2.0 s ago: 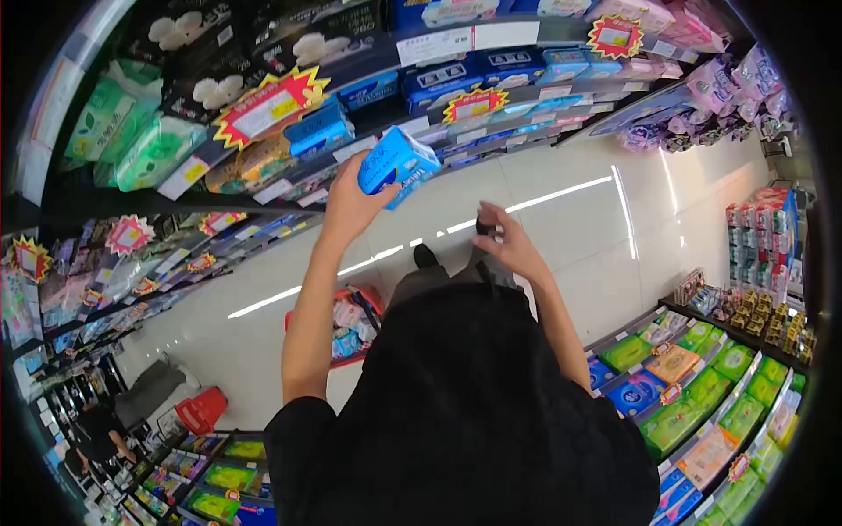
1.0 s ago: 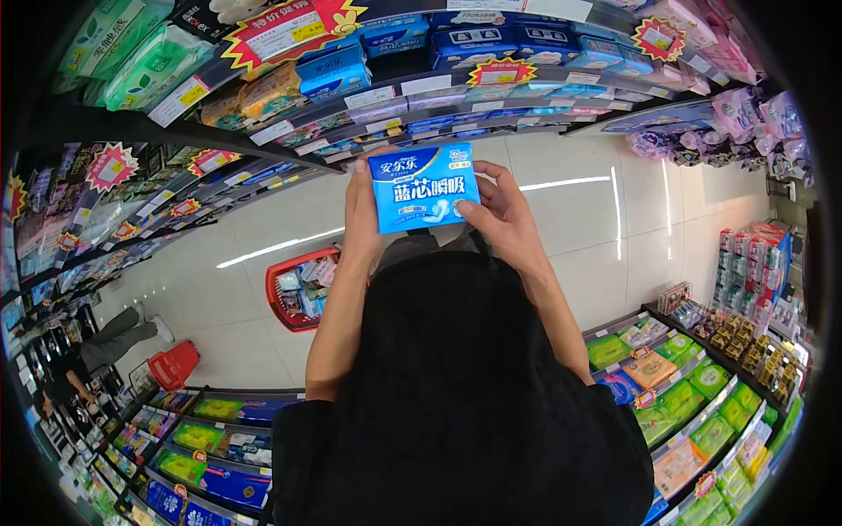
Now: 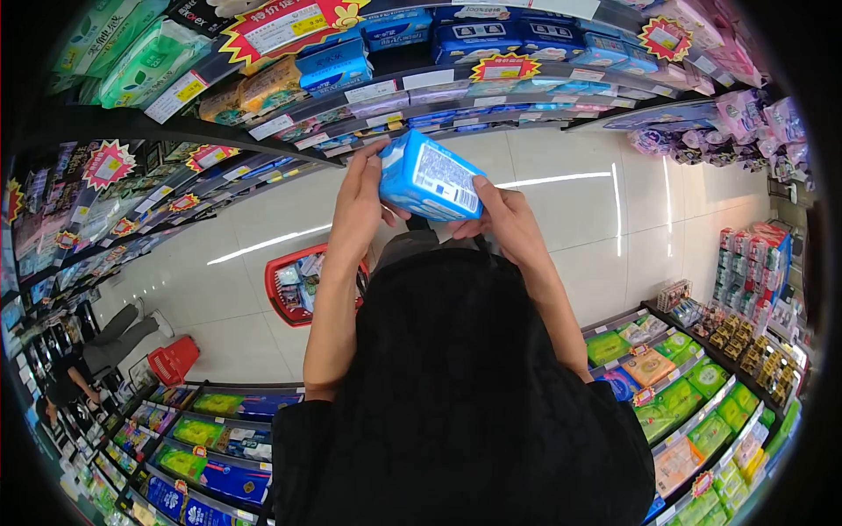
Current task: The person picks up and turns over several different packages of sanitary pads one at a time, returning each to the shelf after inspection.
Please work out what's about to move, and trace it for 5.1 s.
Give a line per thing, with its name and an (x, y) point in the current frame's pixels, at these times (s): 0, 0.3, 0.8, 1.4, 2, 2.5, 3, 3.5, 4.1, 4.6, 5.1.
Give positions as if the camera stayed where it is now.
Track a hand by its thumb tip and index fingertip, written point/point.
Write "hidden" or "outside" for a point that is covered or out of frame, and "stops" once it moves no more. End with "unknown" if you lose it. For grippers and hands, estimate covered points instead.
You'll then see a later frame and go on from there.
bright blue sanitary pad pack: (430, 178) (432, 178) (435, 174) (434, 186) (427, 169) (413, 96) (398, 63) (392, 50) (399, 51) stops
red wheeled shopping basket: (307, 284) (307, 284) (307, 284) (307, 284) (307, 284) (307, 284) (307, 284) (307, 284) (307, 284) (325, 277) (394, 310)
left hand: (370, 155)/(390, 144) (369, 161)/(397, 153) (391, 170)/(458, 183) (385, 184)/(447, 218) (399, 185)/(388, 151) (400, 122)/(380, 71) (347, 92)/(349, 59) (363, 86)/(356, 50) (355, 182)/(336, 159) (381, 266)/(368, 261) (417, 279)/(401, 273)
right hand: (481, 178)/(459, 208) (477, 203)/(477, 177) (450, 213)/(487, 129) (455, 210)/(465, 153) (488, 164)/(467, 147) (446, 115)/(433, 61) (418, 78)/(411, 39) (413, 58)/(408, 32) (495, 105)/(500, 80) (542, 220)/(544, 213) (592, 311)/(592, 306)

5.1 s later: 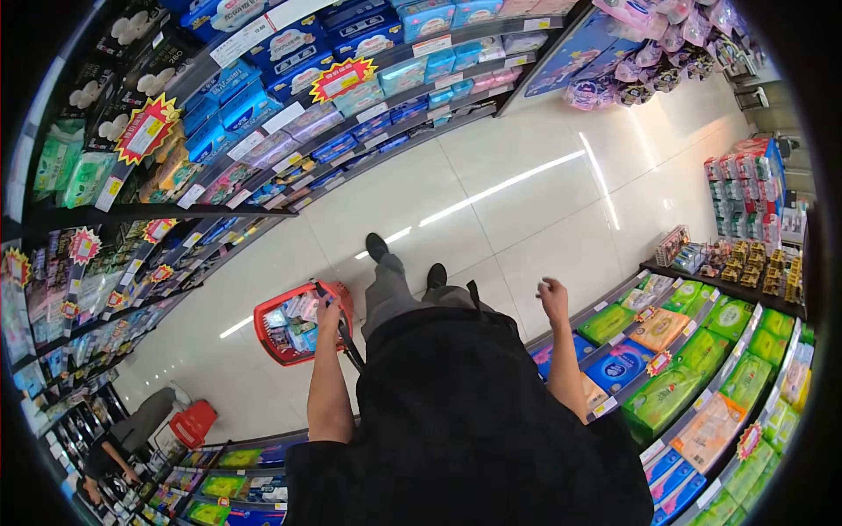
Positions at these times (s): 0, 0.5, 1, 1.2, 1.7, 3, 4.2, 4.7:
dark blue sanitary pad pack: hidden hidden (284, 29) (279, 36) (304, 72) (394, 181) (396, 202) (376, 178)
left hand: (340, 296)/(331, 294) (346, 290)/(349, 290) (331, 287)/(337, 290) (333, 287)/(334, 288) (341, 289)/(327, 294) (336, 184)/(366, 200) (374, 200)/(422, 180) (346, 193)/(360, 181)
right hand: (540, 283)/(542, 278) (504, 231)/(505, 225) (304, 41)/(296, 24) (301, 49)/(301, 31) (354, 91)/(345, 56) (444, 145)/(428, 179) (427, 266)/(400, 260) (417, 232)/(427, 177)

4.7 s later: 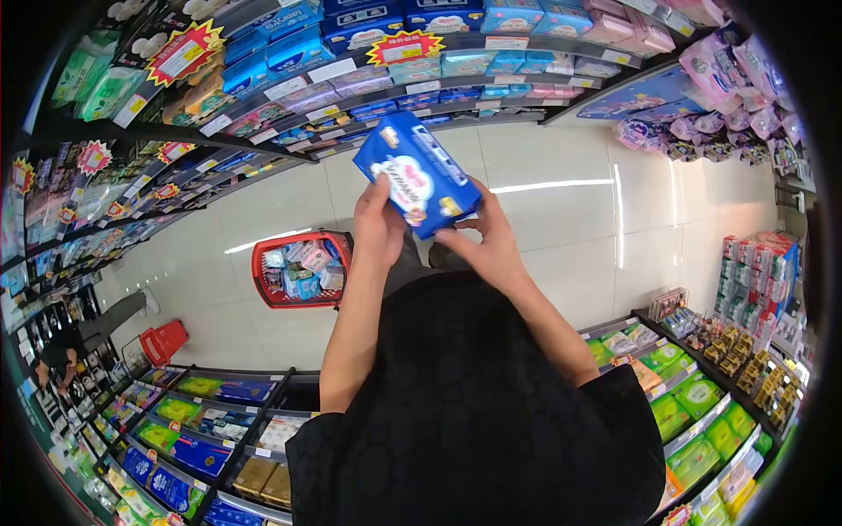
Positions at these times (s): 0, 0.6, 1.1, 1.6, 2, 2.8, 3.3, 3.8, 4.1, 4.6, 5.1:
dark blue sanitary pad pack: (417, 174) (431, 190) (382, 23) (368, 4) hidden hidden hidden hidden hidden hidden hidden
red wheeled shopping basket: (301, 270) (301, 270) (301, 270) (301, 270) (301, 270) (303, 269) (301, 273) (302, 271) (301, 262) (293, 250) (307, 243)
left hand: (381, 176)/(397, 164) (416, 211)/(399, 159) (355, 47)/(331, 34) (337, 4)/(326, 4) (328, 53)/(316, 43) (355, 254)/(358, 264) (356, 259)/(361, 262) (348, 256)/(353, 259) (329, 232)/(336, 237) (345, 208)/(350, 213) (393, 213)/(394, 210)
right hand: (441, 237)/(466, 183) (457, 192)/(467, 145) (408, 37)/(425, 10) outside (411, 22)/(421, 10) (529, 232)/(525, 225) (536, 238)/(532, 232) (529, 240)/(526, 234) (533, 221)/(530, 217) (540, 140)/(537, 132) (626, 20)/(619, 8)

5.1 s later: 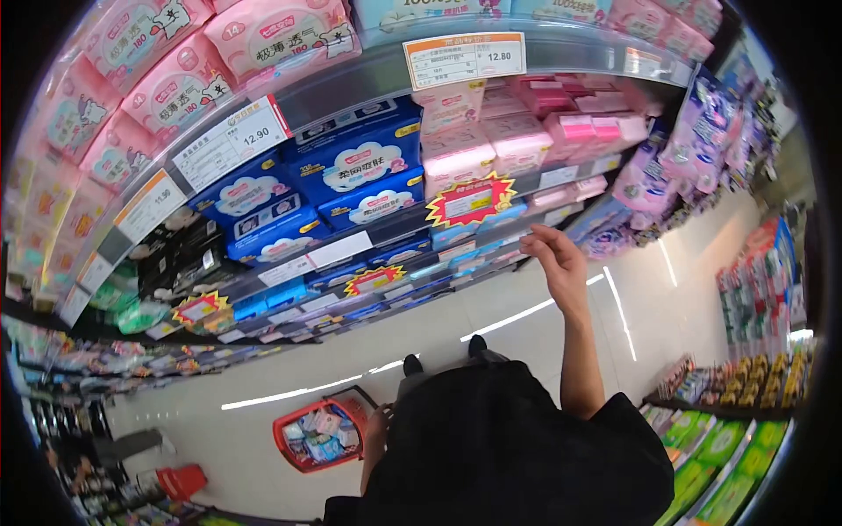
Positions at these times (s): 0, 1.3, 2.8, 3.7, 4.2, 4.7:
pale pink sanitary pad pack: (517, 142) (495, 144) (499, 310) (491, 324) (494, 313) (518, 320)
red wheeled shopping basket: (322, 433) (342, 434) stops
left hand: (389, 409)/(390, 405) (491, 173)/(488, 129) (472, 309)/(483, 329) (461, 315)/(489, 325) (474, 318)/(501, 334) (514, 350)/(486, 289)
right hand: (537, 244)/(532, 227) (521, 165)/(496, 119) (539, 283)/(518, 293) (531, 300)/(524, 317) (537, 289)/(517, 282) (536, 333)/(529, 289)

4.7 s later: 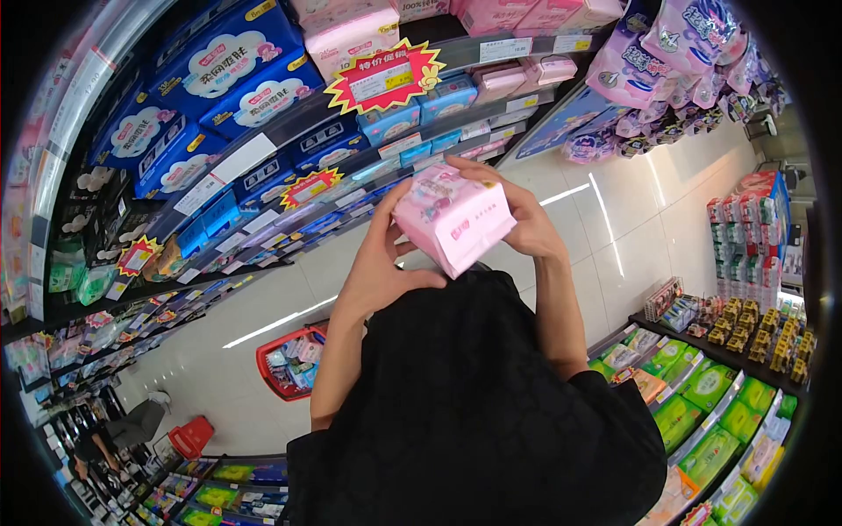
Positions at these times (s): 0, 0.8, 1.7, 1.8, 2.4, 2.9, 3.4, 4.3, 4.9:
pale pink sanitary pad pack: (453, 217) (462, 116) outside outside outside outside (433, 15) (438, 12) (437, 32)
left hand: (440, 255)/(402, 178) (462, 192)/(371, 84) (534, 65)/(496, 20) (535, 65)/(495, 22) (534, 61)/(492, 13) (533, 60)/(489, 13) (530, 67)/(505, 29) (439, 17)/outside (377, 317)/(365, 305)
right hand: (472, 232)/(457, 175) (512, 146)/(470, 37) outside outside outside outside (455, 17)/outside outside (503, 250)/(502, 241)

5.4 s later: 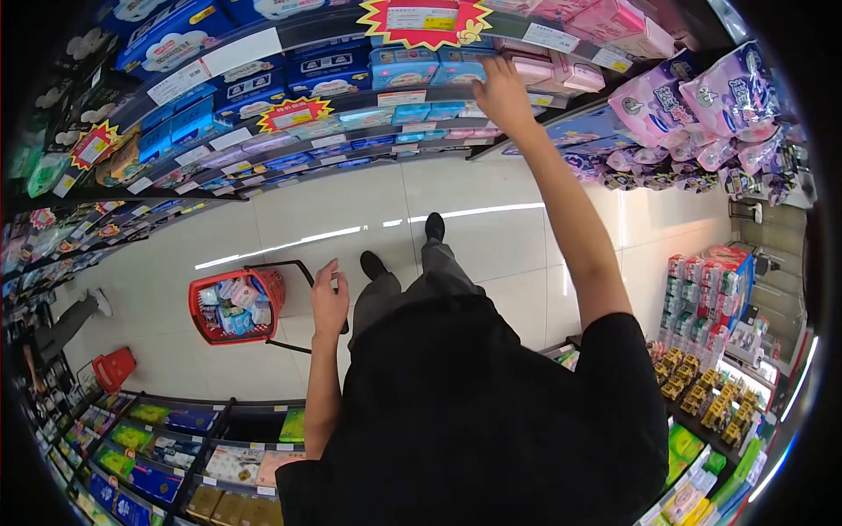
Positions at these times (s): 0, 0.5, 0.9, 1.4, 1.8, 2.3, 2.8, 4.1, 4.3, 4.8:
light blue cartoon sanitary pad pack: (463, 68) (459, 66) (469, 63) (481, 189) (487, 178) (486, 182) (489, 196) (484, 189) (492, 185) (497, 187)
left hand: (340, 275)/(334, 261) (409, 239)/(403, 226) (412, 226)/(407, 212) (466, 180)/(455, 148) (459, 176)/(448, 152) (453, 179)/(442, 157) (444, 174)/(474, 205) (473, 199)/(449, 157) (501, 222)/(476, 164) (522, 231)/(481, 143)
right hand: (476, 81)/(481, 64) (473, 63)/(461, 44) (487, 74)/(483, 46) (502, 182)/(496, 165) (539, 184)/(532, 155) (532, 181)/(525, 152) (536, 177)/(530, 185) (526, 183)/(509, 172) (521, 177)/(494, 169) (506, 186)/(473, 185)

